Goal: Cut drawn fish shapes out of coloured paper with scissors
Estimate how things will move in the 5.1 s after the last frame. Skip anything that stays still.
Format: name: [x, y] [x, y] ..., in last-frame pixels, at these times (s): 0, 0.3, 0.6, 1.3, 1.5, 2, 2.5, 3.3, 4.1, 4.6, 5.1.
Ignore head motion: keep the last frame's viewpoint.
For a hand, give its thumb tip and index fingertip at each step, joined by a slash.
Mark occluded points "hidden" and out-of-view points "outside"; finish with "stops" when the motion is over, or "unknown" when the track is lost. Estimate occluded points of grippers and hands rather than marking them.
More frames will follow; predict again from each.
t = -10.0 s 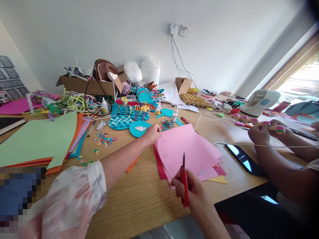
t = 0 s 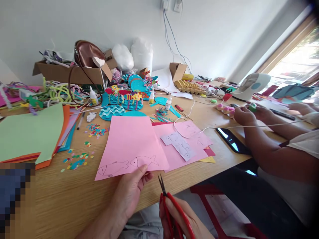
red-handled scissors: [177, 195] [172, 204] [170, 197] [168, 194] [168, 193] [166, 191] [165, 189] [163, 189] [168, 191] [162, 149] [177, 137]
pink paper sheet with two drawn fish: [132, 146] [132, 147] [131, 148] [129, 148] [130, 148] [130, 149] [131, 149] [131, 149] [121, 153] [116, 160] [117, 155]
left hand: [150, 165]/[146, 163] [149, 165]/[145, 161] [149, 165]/[144, 161] [148, 165]/[144, 162] [149, 166]/[146, 164] [148, 168]/[145, 163] [149, 169]/[145, 163] [148, 166]/[148, 163] [134, 172]/[129, 184] [110, 171]/[118, 170] unknown

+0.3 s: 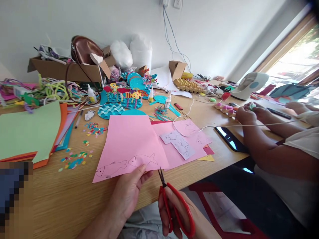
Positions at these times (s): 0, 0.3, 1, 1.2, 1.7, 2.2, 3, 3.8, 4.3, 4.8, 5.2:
red-handled scissors: [171, 202] [169, 196] [167, 193] [167, 192] [166, 190] [164, 188] [163, 188] [168, 190] [161, 148] [176, 136] [186, 156]
pink paper sheet with two drawn fish: [131, 146] [130, 146] [128, 147] [129, 147] [130, 148] [130, 148] [130, 147] [120, 151] [115, 159] [116, 154] [147, 139]
left hand: [148, 163]/[145, 160] [148, 164]/[143, 159] [148, 164]/[143, 161] [148, 164]/[145, 163] [148, 166]/[144, 162] [148, 167]/[145, 162] [148, 165]/[147, 162] [133, 171]/[129, 183] [109, 170]/[117, 169] unknown
right hand: [165, 183]/[158, 205] [163, 179]/[156, 199] [161, 178]/[156, 198] [161, 177]/[156, 196] [160, 175]/[156, 193] [159, 173]/[155, 192] [159, 172]/[153, 192] [158, 177]/[160, 201] [150, 145]/[154, 150] [162, 137]/[168, 133] [173, 152]/[177, 155]

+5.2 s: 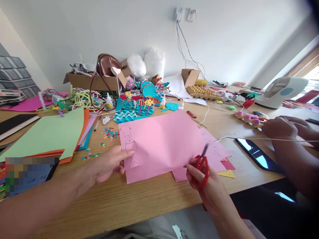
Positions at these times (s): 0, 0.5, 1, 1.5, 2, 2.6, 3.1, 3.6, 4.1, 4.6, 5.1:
red-handled scissors: [201, 168] [165, 196] [156, 193] [157, 191] [156, 190] [167, 196] [163, 192] [160, 192] [158, 192] [157, 193] [154, 192]
pink paper sheet with two drawn fish: [159, 146] [156, 148] [156, 151] [156, 151] [157, 150] [161, 153] [164, 155] stops
left hand: [139, 152]/[139, 155] [138, 151]/[139, 152] [138, 152]/[142, 153] [139, 154]/[142, 155] [139, 153]/[142, 153] [141, 156]/[146, 157] [142, 158]/[145, 158] [140, 159]/[147, 160] [143, 161]/[148, 162] [142, 158]/[145, 161] [142, 159]/[144, 162]
right hand: [187, 163]/[191, 165] [155, 181]/[154, 203] [148, 179]/[146, 205] [150, 176]/[145, 200] [151, 174]/[146, 199] [157, 180]/[157, 208] [154, 178]/[154, 206] [153, 179]/[151, 205] [151, 178]/[147, 203] [149, 179]/[146, 203] [149, 176]/[142, 200]

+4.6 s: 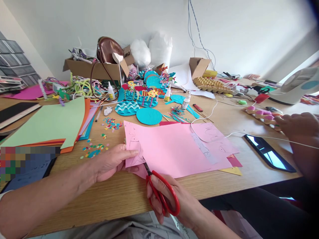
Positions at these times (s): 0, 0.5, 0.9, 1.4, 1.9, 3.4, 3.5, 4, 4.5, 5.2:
pink paper sheet with two drawn fish: [166, 149] [167, 149] [165, 148] [162, 146] [161, 146] [163, 149] [163, 149] [163, 149] [162, 152] [159, 153]
left hand: [144, 151]/[147, 154] [145, 151]/[146, 155] [147, 152]/[151, 151] [148, 153]/[152, 152] [150, 157]/[151, 171] [148, 155]/[151, 158] [148, 156]/[150, 161] [147, 152]/[149, 152] [148, 155]/[150, 156] [144, 152]/[147, 151]
right hand: [151, 173]/[147, 196] [151, 170]/[143, 193] [153, 169]/[142, 191] [152, 169]/[141, 189] [152, 168]/[143, 188] [154, 169]/[146, 193] [153, 169]/[145, 193] [153, 172]/[149, 193] [153, 169]/[154, 198] [148, 171]/[154, 195]

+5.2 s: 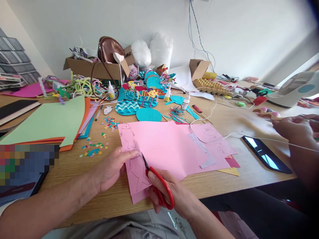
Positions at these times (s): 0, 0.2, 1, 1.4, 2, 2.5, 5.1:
left hand: [143, 151]/[146, 150] [143, 152]/[145, 150] [142, 151]/[142, 151] stops
right hand: [147, 170]/[152, 193] [147, 170]/[154, 194] [145, 168]/[151, 192] [146, 169]/[154, 190] [144, 172]/[146, 199] [144, 170]/[145, 198] [145, 172]/[138, 186]

